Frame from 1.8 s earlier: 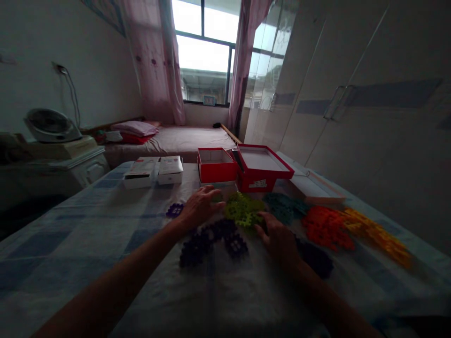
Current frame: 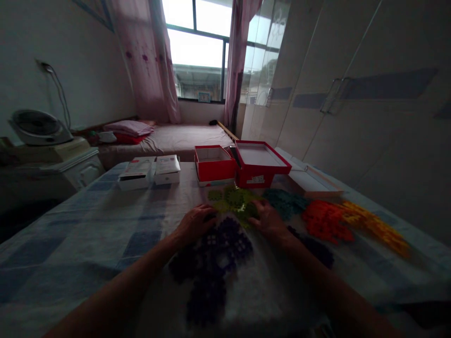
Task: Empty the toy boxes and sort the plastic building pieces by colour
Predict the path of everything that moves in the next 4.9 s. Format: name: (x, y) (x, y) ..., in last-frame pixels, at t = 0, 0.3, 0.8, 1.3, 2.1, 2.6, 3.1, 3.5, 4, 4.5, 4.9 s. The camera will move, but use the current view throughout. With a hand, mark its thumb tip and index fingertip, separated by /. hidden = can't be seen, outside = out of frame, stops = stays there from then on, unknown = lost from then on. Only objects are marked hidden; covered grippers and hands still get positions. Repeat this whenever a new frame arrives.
purple square building piece: (208, 219) (206, 220) (207, 220) (205, 220) (206, 220) (203, 219) (183, 245) (185, 238) stops
purple square building piece: (242, 247) (240, 251) (238, 257) (246, 268) (247, 267) (246, 263) (210, 302) hidden hidden hidden hidden
pile of dark purple pieces: (315, 251) (315, 251) (315, 251) (315, 251) (292, 239) (307, 249) (307, 249) (307, 249) (307, 249) (307, 249) (291, 240)
left hand: (215, 219)/(220, 214) (213, 219)/(216, 215) (212, 224)/(215, 216) (212, 224)/(214, 216) (211, 224)/(213, 216) (206, 212)/(209, 206) (192, 243)/(196, 237) (187, 291)/(192, 238) (185, 301)/(192, 246) (188, 280)/(191, 247) (186, 274)/(193, 246)
right hand: (251, 217)/(251, 202) (230, 236)/(227, 222) (225, 237)/(229, 228) (227, 259)/(224, 227) (290, 243)/(287, 221) (249, 270)/(247, 257) (216, 321)/(201, 295) (211, 290)/(215, 243) (208, 293)/(210, 248) (248, 249)/(237, 235) (286, 242)/(285, 224)

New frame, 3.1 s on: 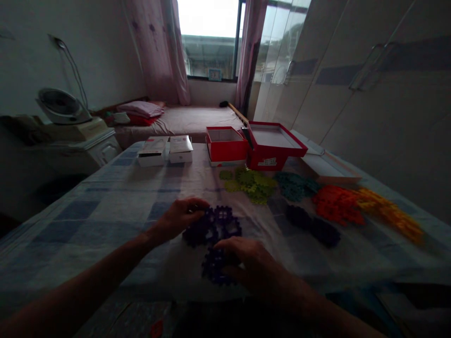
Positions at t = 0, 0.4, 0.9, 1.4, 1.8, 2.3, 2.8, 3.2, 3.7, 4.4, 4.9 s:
purple square building piece: (199, 212) (201, 208) (200, 211) (200, 209) (201, 209) (196, 205) (195, 206) (196, 207) (195, 199) (206, 188) hidden
bunch of purple building pieces: (215, 239) (214, 237) (215, 237) (218, 233) (220, 235) (217, 235) (224, 235) (226, 216) (229, 218) (237, 223) (303, 219)
pile of dark purple pieces: (313, 226) (313, 226) (313, 226) (313, 226) (299, 217) (310, 225) (310, 225) (310, 225) (310, 225) (310, 225) (295, 223)
left hand: (206, 212)/(209, 208) (202, 250)/(206, 209) (200, 258)/(206, 216) (202, 243)/(204, 217) (201, 237)/(206, 216) (192, 225)/(205, 210) (196, 207)/(195, 202) (195, 211)/(198, 196) (199, 204)/(195, 201) (210, 192)/(205, 190) (292, 218)/(288, 208)
right hand: (227, 272)/(215, 252) (223, 251)/(227, 215) (221, 253)/(222, 218) (257, 222)/(248, 209) (294, 219)/(295, 203) (214, 259)/(213, 226) (219, 259)/(221, 233) (226, 225)/(227, 210) (227, 223)/(226, 213) (232, 225)/(231, 204) (306, 222)/(308, 211)

